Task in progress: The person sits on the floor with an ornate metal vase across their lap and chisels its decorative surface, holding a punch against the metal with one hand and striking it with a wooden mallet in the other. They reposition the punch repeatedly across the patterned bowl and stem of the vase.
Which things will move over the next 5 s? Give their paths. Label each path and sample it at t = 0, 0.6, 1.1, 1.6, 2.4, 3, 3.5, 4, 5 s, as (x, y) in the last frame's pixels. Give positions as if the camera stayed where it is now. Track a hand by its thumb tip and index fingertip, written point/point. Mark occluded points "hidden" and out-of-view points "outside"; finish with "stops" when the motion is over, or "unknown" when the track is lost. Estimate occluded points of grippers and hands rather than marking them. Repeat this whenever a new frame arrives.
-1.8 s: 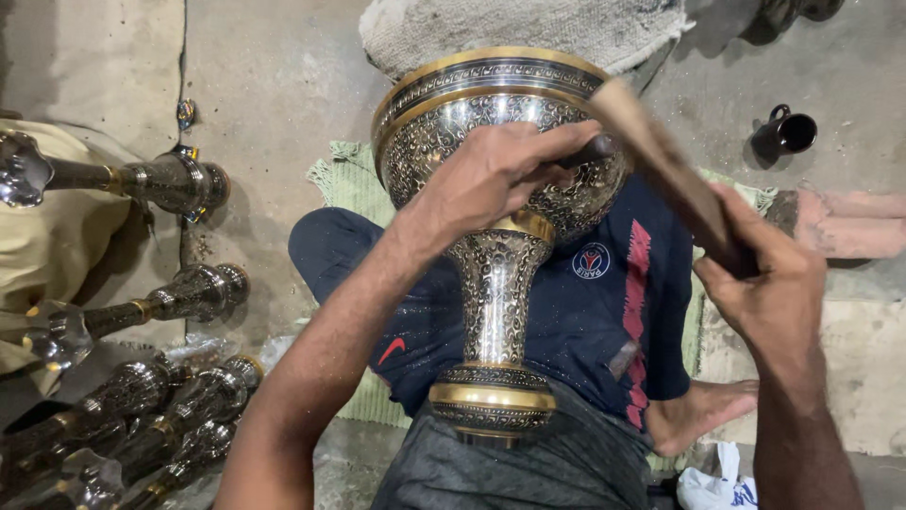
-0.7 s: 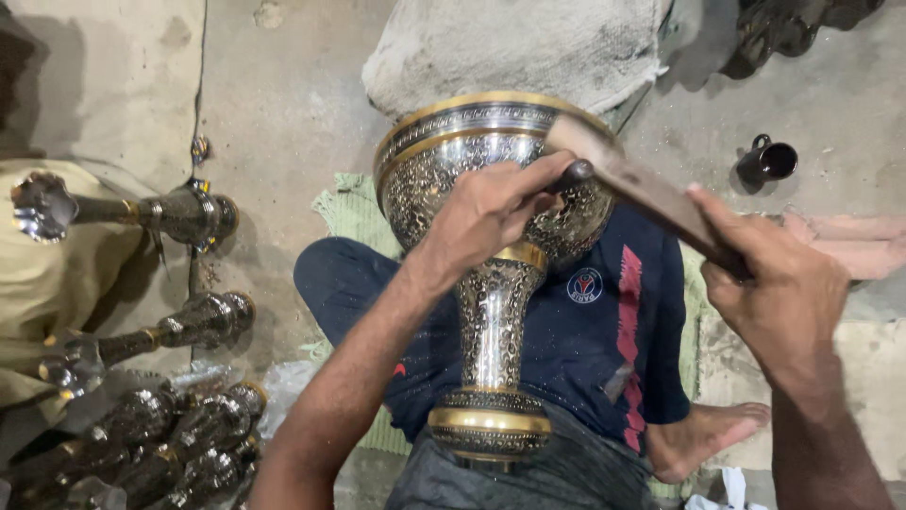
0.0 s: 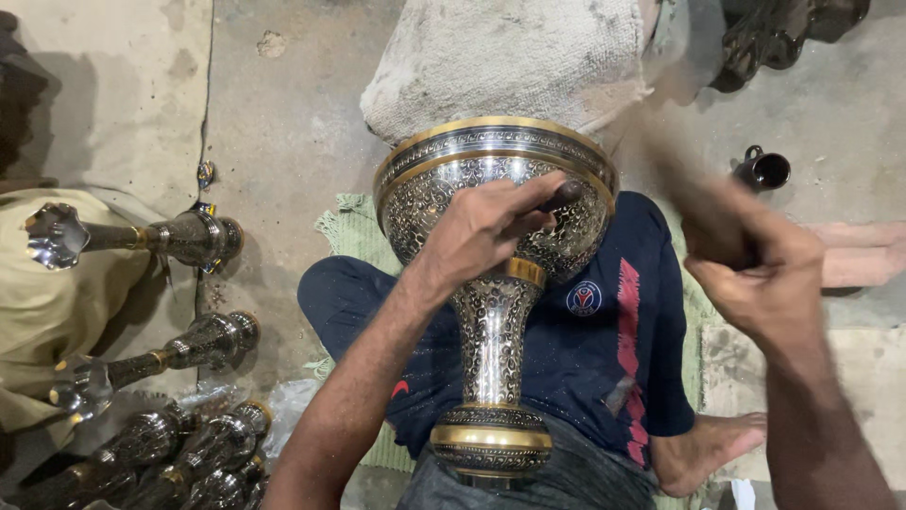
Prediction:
flat wooden mallet stick: (689, 191) (625, 198) (665, 207) (678, 218) (693, 180) (713, 189) (677, 211) (725, 232) (691, 233)
dark metal punch: (558, 197) (562, 209) (601, 210) (601, 206) (616, 176) (624, 192) (623, 209) (632, 213) (630, 222)
left hand: (543, 221)/(564, 179) (558, 230)/(578, 192) (556, 221)/(605, 197) (577, 216)/(615, 195) (587, 191)/(627, 169) (588, 201)/(629, 181) (589, 219)/(635, 196) (613, 235)/(646, 202) (611, 235)/(643, 210)
right hand: (689, 237)/(709, 175) (696, 259)/(694, 202) (692, 281)/(696, 221) (711, 271)/(727, 220) (717, 245)/(737, 185) (720, 250)/(736, 195) (718, 266)/(739, 211) (689, 287)/(719, 245) (683, 297)/(707, 259)

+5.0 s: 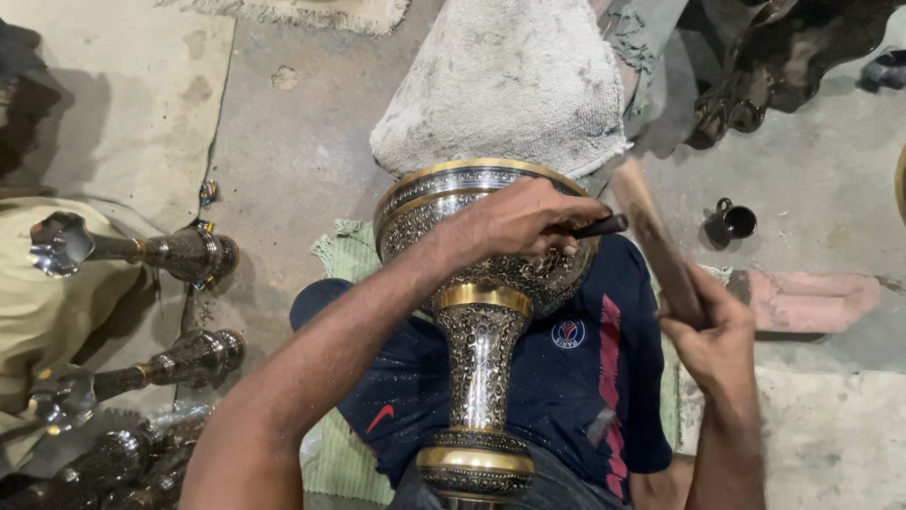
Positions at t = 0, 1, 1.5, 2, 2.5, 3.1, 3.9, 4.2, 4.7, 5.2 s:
ornate engraved metal vase: (483, 296) (483, 296) (483, 296) (483, 296) (483, 296) (483, 296) (483, 296) (483, 296) (461, 323) (456, 320)
flat wooden mallet stick: (660, 244) (675, 243) (629, 309) (657, 316) (684, 331) (715, 342) (645, 341) (630, 344) (567, 486) (552, 489)
dark metal punch: (596, 227) (591, 235) (603, 258) (603, 262) (609, 264) (610, 269) (623, 257) (450, 248) (407, 374) (385, 378)
left hand: (578, 240)/(609, 215) (573, 254)/(606, 225) (579, 260)/(608, 259) (580, 264)/(613, 259) (591, 272)/(624, 256) (586, 276)/(620, 260) (606, 267)/(635, 258) (472, 269)/(467, 233) (420, 382)/(410, 359) (400, 377)/(383, 360)
right hand: (652, 310)/(676, 271) (654, 308)/(688, 259) (597, 369)/(610, 344) (615, 367)/(631, 359) (608, 369)/(631, 355) (617, 369)/(633, 373) (588, 391)/(604, 389) (579, 382)/(598, 367) outside/(541, 450) (516, 488)/(497, 453)

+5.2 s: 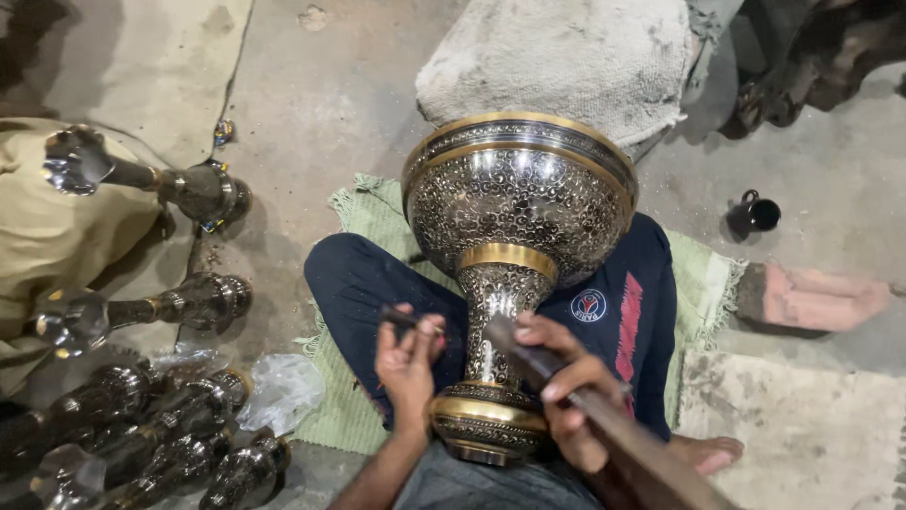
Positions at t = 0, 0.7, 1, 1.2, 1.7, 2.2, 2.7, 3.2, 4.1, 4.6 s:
flat wooden mallet stick: (609, 422) (691, 265) (632, 263) (674, 245) (649, 236) (649, 245) (652, 224) (627, 221) (709, 245) (658, 210)
dark metal punch: (411, 322) (582, 204) (581, 210) (580, 211) (579, 208) (576, 205) (568, 189) (576, 187) (580, 183) (581, 180)
left hand: (427, 321)/(409, 305) (569, 216)/(604, 195) (554, 221)/(595, 198) (558, 219)/(596, 196) (536, 217)/(595, 187) (546, 204)/(599, 186) (547, 203)/(589, 179) (546, 195)/(587, 170) (552, 193)/(595, 163) (544, 183)/(597, 160)
right hand: (571, 418)/(548, 388) (627, 332)/(649, 309) (626, 322)/(651, 305) (628, 298)/(654, 288) (629, 303)/(650, 297) (638, 292)/(660, 291) (641, 297)/(655, 271) (634, 284)/(653, 264) (628, 272)/(646, 271) (619, 269)/(635, 257)

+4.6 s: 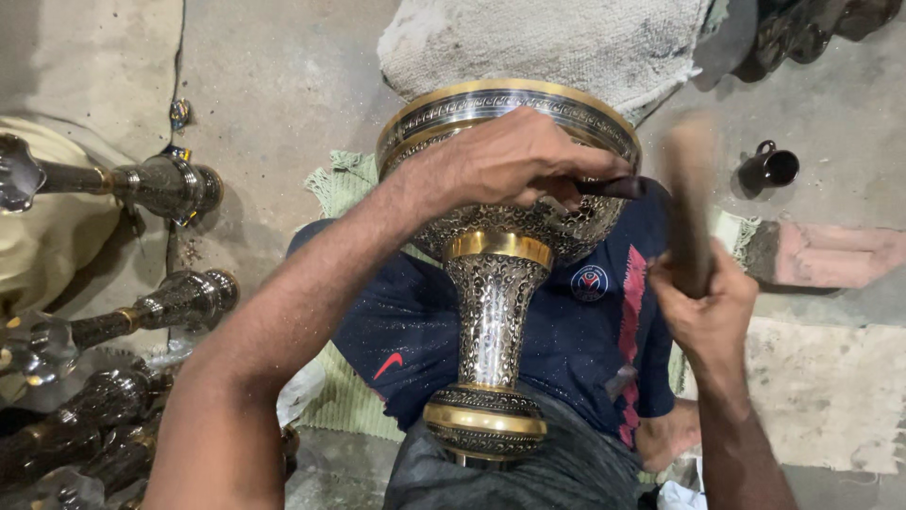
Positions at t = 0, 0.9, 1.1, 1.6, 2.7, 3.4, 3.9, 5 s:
flat wooden mallet stick: (689, 207) (659, 200) (745, 207) (646, 188) (784, 213) (769, 213) (685, 199) (559, 138)
dark metal punch: (609, 187) (598, 158) (601, 150) (599, 158) (602, 149) (603, 145) (604, 150) (316, 285)
left hand: (567, 188)/(627, 166) (575, 177)/(618, 147) (573, 172)/(616, 131) (566, 178)/(617, 141) (572, 176)/(620, 130) (570, 166)/(624, 122) (558, 159)/(618, 129) (382, 276)/(356, 283)
right hand: (646, 270)/(663, 258) (668, 268)/(683, 241) (692, 242)/(713, 230) (634, 266)/(654, 246) (676, 237)/(694, 234) (672, 227)/(686, 236) (648, 248)/(665, 238) (538, 297)/(512, 276)

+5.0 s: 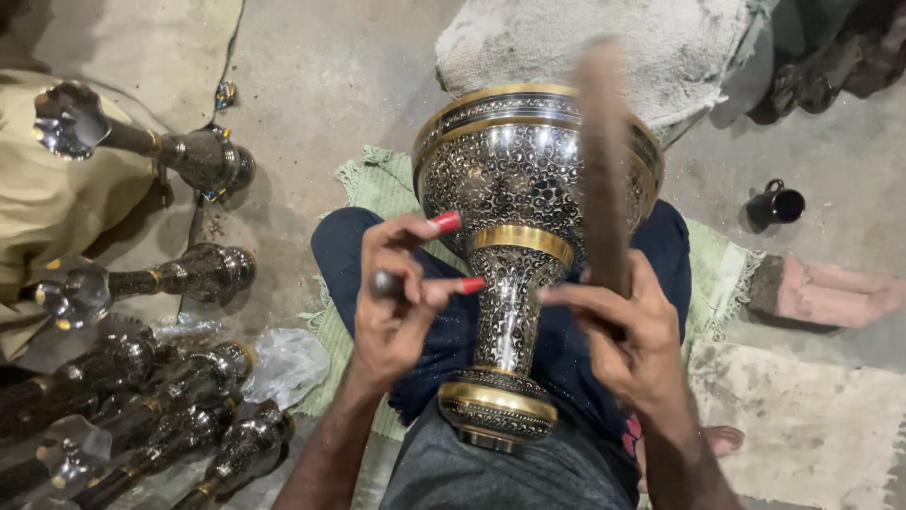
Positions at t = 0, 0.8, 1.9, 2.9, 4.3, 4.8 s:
ornate engraved metal vase: (521, 238) (521, 238) (506, 258) (508, 278) (520, 280) (520, 280)
flat wooden mallet stick: (604, 184) (452, 248) (685, 453) (680, 443) (640, 287) (652, 231)
dark metal punch: (388, 285) (493, 375) (427, 325) (431, 352) (468, 185) (441, 222)
left hand: (443, 283)/(421, 286) (508, 431)/(533, 426) (414, 320)/(436, 304) (428, 359)/(441, 335) (477, 218)/(466, 166) (456, 240)/(448, 211)
right hand: (572, 314)/(555, 294) (495, 389)/(505, 353) (570, 495)/(622, 457) outside/(635, 441) (643, 369)/(669, 314) (663, 304)/(689, 254)

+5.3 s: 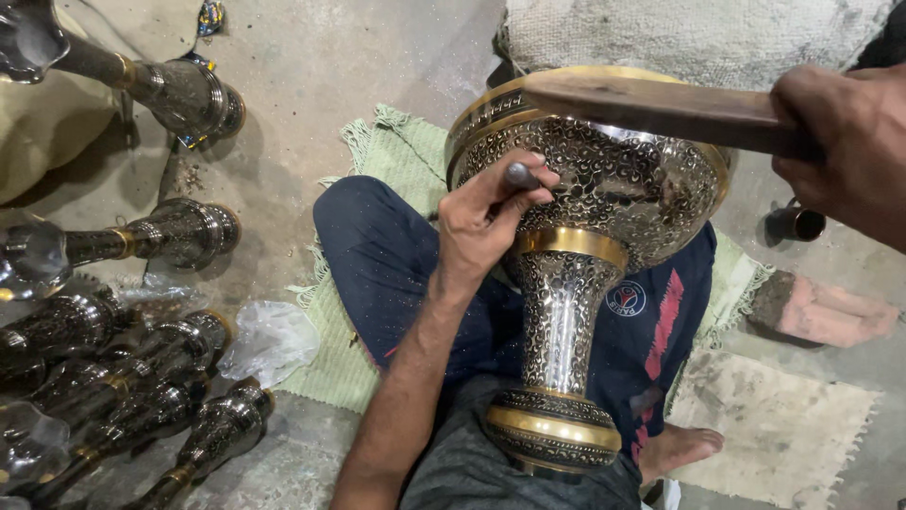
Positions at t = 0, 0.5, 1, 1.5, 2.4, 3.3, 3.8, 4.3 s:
flat wooden mallet stick: (672, 111) (590, 154) (632, 94) outside (524, 38) (625, 33) (682, 22) outside
dark metal punch: (521, 177) (516, 163) (510, 149) (504, 136) (504, 122) (504, 96) (533, 74) (531, 76)
left hand: (538, 191)/(534, 153) (537, 190)/(537, 181) (527, 171)/(522, 131) (519, 159)/(518, 119) (524, 142)/(524, 108) (519, 106)/(517, 70) (543, 106)/(546, 46) (537, 100)/(543, 67)
right hand: (792, 157)/(795, 133) (725, 158)/(718, 127) (769, 103)/(772, 81) (703, 93)/(701, 54) (726, 64)/(728, 39) (788, 70)/(786, 36) (826, 94)/outside (772, 48)/outside

